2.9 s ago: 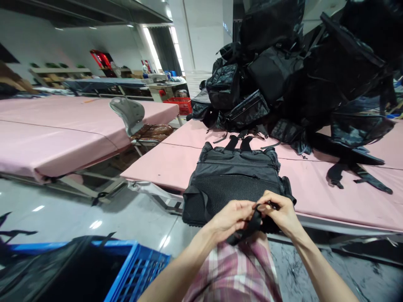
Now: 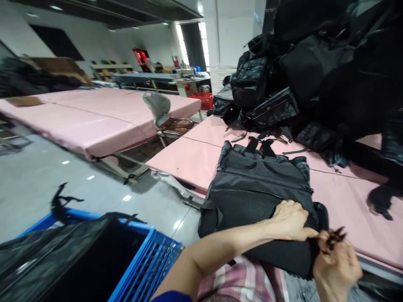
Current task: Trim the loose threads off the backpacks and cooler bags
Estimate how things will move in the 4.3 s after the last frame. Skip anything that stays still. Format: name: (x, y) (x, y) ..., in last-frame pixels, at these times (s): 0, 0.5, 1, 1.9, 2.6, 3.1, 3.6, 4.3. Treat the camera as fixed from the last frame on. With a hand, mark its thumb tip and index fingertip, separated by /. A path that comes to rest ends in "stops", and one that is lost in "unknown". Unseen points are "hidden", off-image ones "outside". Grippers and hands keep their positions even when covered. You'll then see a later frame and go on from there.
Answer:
black camouflage cooler backpack: (262, 208) (256, 213) (245, 211) (246, 212) (251, 223) (248, 221) (270, 196) (300, 182)
black thread snips: (334, 238) (309, 233) (312, 211) (315, 242) hidden hidden outside (356, 224)
left hand: (316, 235)/(303, 218) (215, 209)/(214, 209) (208, 193)/(202, 186) (196, 187)/(196, 189) (187, 188)/(187, 193) (193, 196)/(194, 193) (217, 199)/(217, 198) (334, 183)/(348, 169)
right hand: (332, 239)/(331, 240) (308, 233)/(310, 226) (294, 206)/(295, 208) (307, 242)/(307, 236) unknown

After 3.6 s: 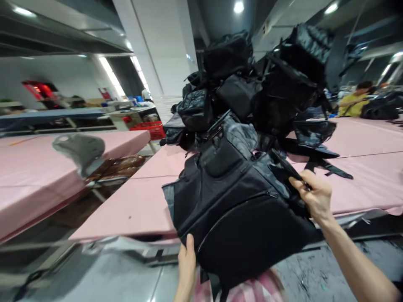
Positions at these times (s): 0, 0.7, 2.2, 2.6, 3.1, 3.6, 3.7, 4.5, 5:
black camouflage cooler backpack: (236, 206) (250, 184) (244, 184) (243, 186) (241, 185) stops
black thread snips: (305, 185) (287, 200) hidden hidden hidden hidden hidden hidden hidden
left hand: (189, 233)/(191, 232) (270, 176)/(274, 164) (273, 168)/(261, 174) stops
right hand: (290, 179)/(292, 183) (285, 189)/(277, 182) (301, 186)/(299, 184) (302, 187)/(300, 185) (297, 186)/(295, 184) (278, 182)/(278, 181) (279, 182)/(277, 181) (280, 182)/(280, 181) (281, 182)/(281, 179)

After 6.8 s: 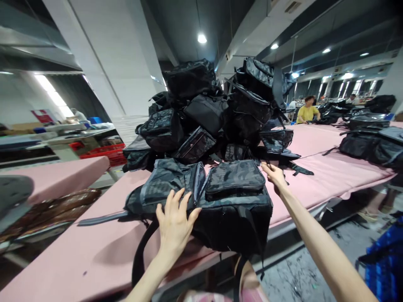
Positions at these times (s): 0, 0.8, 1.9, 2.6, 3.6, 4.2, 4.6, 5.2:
black camouflage cooler backpack: (205, 201) (189, 218) (192, 222) (188, 230) (189, 230) (188, 230) stops
black thread snips: hidden (220, 247) (232, 287) hidden (222, 205) (222, 205) (243, 198) (223, 202)
left hand: (196, 205)/(191, 193) (198, 171)/(192, 168) (187, 210)/(181, 184) (192, 215)/(188, 190) (195, 217)/(191, 192) stops
right hand: (263, 166)/(261, 166) (222, 233)/(215, 224) (222, 266)/(210, 261) (219, 228)/(218, 226) (223, 204)/(224, 201) (222, 203)/(225, 202) (230, 199)/(229, 201) (220, 204)/(223, 208)

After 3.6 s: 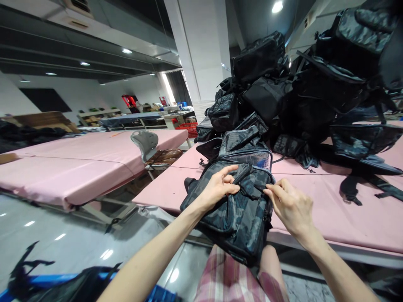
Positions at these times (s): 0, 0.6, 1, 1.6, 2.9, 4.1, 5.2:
black camouflage cooler backpack: (233, 197) (232, 197) (232, 196) (231, 197) (235, 187) (234, 191) (241, 195)
black thread snips: (266, 190) (266, 189) (291, 192) (267, 188) (258, 194) (240, 213) (276, 222)
left hand: (240, 189)/(239, 168) (241, 190)/(241, 169) (240, 190)/(241, 170) (241, 188)/(241, 169) (196, 204)/(196, 200) (200, 212)/(201, 207) (239, 175)/(231, 170)
right hand: (267, 189)/(268, 187) (266, 188)/(268, 188) (275, 187)/(273, 189) (264, 188)/(266, 193) (257, 193)/(254, 185) (236, 214)/(232, 213) (278, 221)/(270, 209)

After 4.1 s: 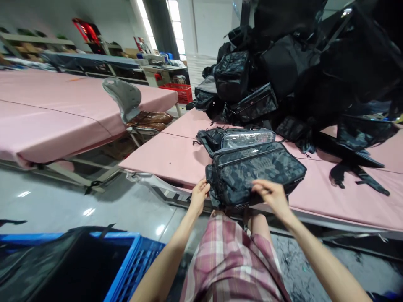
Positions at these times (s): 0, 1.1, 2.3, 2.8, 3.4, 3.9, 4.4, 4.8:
black camouflage cooler backpack: (252, 169) (257, 174) (240, 163) (233, 160) stops
black thread snips: (263, 191) (291, 201) hidden (292, 218) (292, 233) (285, 232) (288, 230) (288, 223)
left hand: (212, 186)/(211, 181) (257, 153)/(247, 147) (237, 163)/(230, 157) (275, 235)/(274, 235) (279, 226)/(274, 231) (278, 228)/(274, 234) (275, 230)/(273, 235) (274, 228)/(274, 222)
right hand: (258, 192)/(253, 190) (292, 201)/(286, 189) unknown

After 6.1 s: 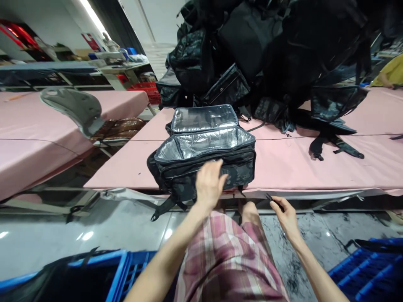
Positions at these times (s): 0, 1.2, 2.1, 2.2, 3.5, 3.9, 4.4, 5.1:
black camouflage cooler backpack: (205, 155) (217, 193) (219, 191) (218, 191) (218, 189) (219, 189) (219, 190) (211, 191)
black thread snips: (275, 202) (246, 225) (232, 237) (231, 238) (227, 246) (226, 247) (226, 250) (280, 245)
left hand: (228, 176)/(224, 163) (229, 243)/(228, 245) (226, 243)/(224, 246) (226, 243)/(224, 246) (222, 259)/(219, 255) (221, 258)/(216, 254) unknown
right hand: (272, 203)/(271, 200) (246, 230)/(246, 218) (232, 238)/(232, 237) (232, 238)/(232, 238) (229, 248)/(227, 247) (227, 251)/(226, 249) (227, 250)/(227, 250) (271, 246)/(276, 244)

